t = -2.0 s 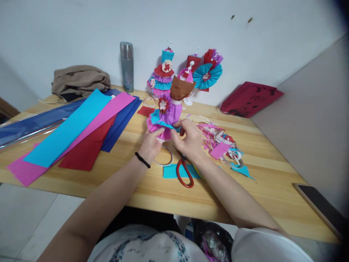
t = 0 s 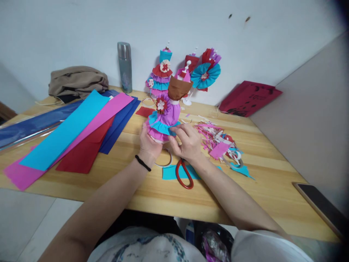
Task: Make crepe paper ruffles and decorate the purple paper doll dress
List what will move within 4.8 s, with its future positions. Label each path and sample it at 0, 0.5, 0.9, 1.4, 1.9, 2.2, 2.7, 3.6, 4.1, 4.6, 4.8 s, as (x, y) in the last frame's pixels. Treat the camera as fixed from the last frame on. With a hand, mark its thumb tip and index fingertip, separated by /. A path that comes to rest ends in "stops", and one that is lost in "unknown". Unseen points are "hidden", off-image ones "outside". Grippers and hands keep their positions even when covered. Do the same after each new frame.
left hand: (150, 118)/(160, 117) (158, 119)/(160, 118) (151, 120)/(163, 114) (148, 120)/(157, 115) (155, 121)/(157, 115) (151, 118)/(156, 112) (161, 123)/(160, 113) (161, 123)/(162, 114) (159, 123)/(162, 116) (147, 120)/(157, 114) (153, 122)/(159, 114)
right hand: (169, 136)/(168, 132) (191, 111)/(188, 113) (184, 67)/(185, 76) (179, 66)/(184, 73) (183, 64)/(186, 69) (183, 63)/(186, 69) (183, 63)/(187, 72) (168, 127)/(164, 128) (168, 125)/(166, 129) (163, 135)/(162, 123) (166, 131)/(165, 130)

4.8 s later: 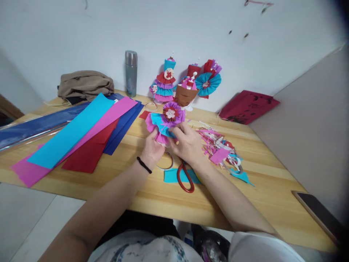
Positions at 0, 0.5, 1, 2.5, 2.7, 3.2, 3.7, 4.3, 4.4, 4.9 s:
left hand: (156, 126)/(162, 118) (167, 130)/(164, 119) (167, 129)/(163, 121) (167, 129)/(163, 119) (167, 129)/(163, 119) (166, 129)/(164, 121) (167, 130)/(165, 120) (167, 130)/(164, 124) (166, 129)/(164, 121) (161, 126)/(163, 117)
right hand: (169, 135)/(168, 133) (175, 128)/(173, 130) (170, 126)/(169, 128) (179, 133)/(174, 134) (177, 133)/(173, 133) (172, 134)/(169, 130) (174, 130)/(170, 129) (171, 126)/(171, 130) (171, 127)/(170, 130) (170, 134)/(166, 132)

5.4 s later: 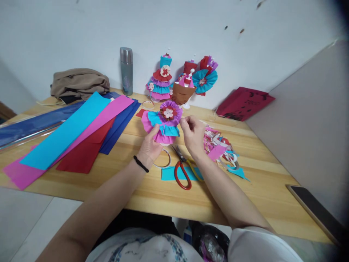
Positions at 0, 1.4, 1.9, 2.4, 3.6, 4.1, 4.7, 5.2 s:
right hand: (181, 118)/(183, 127) (180, 128)/(180, 131) (174, 135)/(176, 134) (173, 131)/(172, 132) (174, 131)/(171, 131) (174, 132)/(172, 134) (176, 132)/(173, 132) (172, 132)/(170, 133)

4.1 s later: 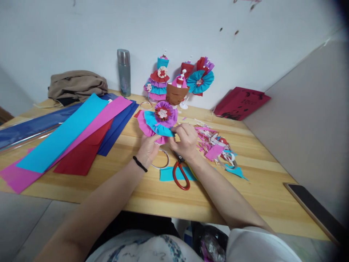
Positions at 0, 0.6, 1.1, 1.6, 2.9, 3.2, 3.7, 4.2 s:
left hand: (166, 131)/(159, 124) (166, 131)/(158, 125) (166, 131)/(159, 125) (168, 133)/(161, 124) (163, 132)/(161, 119) (162, 131)/(161, 120) (151, 125)/(154, 115) (157, 127)/(157, 116)
right hand: (172, 133)/(170, 134) (174, 133)/(170, 133) (170, 133)/(168, 134) (170, 134)/(168, 135) (182, 127)/(181, 126) (189, 87)/(188, 82) (180, 74)/(185, 86) (180, 73)/(186, 86)

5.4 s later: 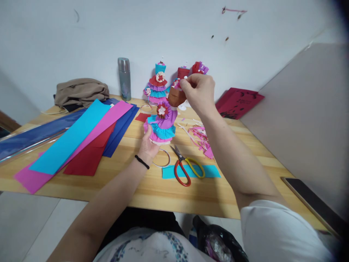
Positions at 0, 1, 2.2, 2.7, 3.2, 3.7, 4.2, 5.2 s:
purple paper doll dress with brown bodice: (167, 114) (168, 115) (173, 115) stops
left hand: (152, 123)/(157, 117) (148, 122)/(158, 119) (149, 119)/(158, 124) (153, 122)/(152, 121) (155, 117)/(150, 110) (166, 132)/(167, 114) (170, 128)/(171, 113) (175, 126)/(175, 110)
right hand: (178, 77)/(184, 90) (177, 79)/(184, 90) (180, 82)/(184, 89) (184, 81)/(184, 88) (181, 81)/(185, 89) (181, 80)/(185, 90) (187, 113)/(183, 106) (176, 126)/(172, 122)

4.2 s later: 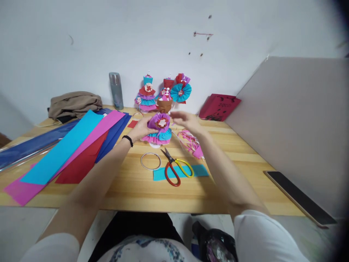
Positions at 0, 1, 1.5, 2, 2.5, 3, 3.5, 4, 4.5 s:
purple paper doll dress with brown bodice: (161, 121) (161, 121) (160, 121) (161, 121) (159, 123) (152, 110) (153, 113) (157, 116) (157, 118)
left hand: (158, 133)/(158, 120) (162, 130)/(162, 116) (156, 136)/(158, 123) (150, 140)/(150, 122) (145, 137)/(143, 128) (131, 129)/(131, 130) (126, 134)/(127, 134) (119, 134)/(121, 134) (108, 135)/(109, 135)
right hand: (171, 118)/(168, 112) (164, 130)/(161, 127) (167, 137)/(162, 129) (171, 134)/(165, 127) (160, 93)/(158, 92) (152, 84)/(151, 85) (150, 87)/(152, 88) (160, 91)/(157, 90) (158, 94)/(154, 89)

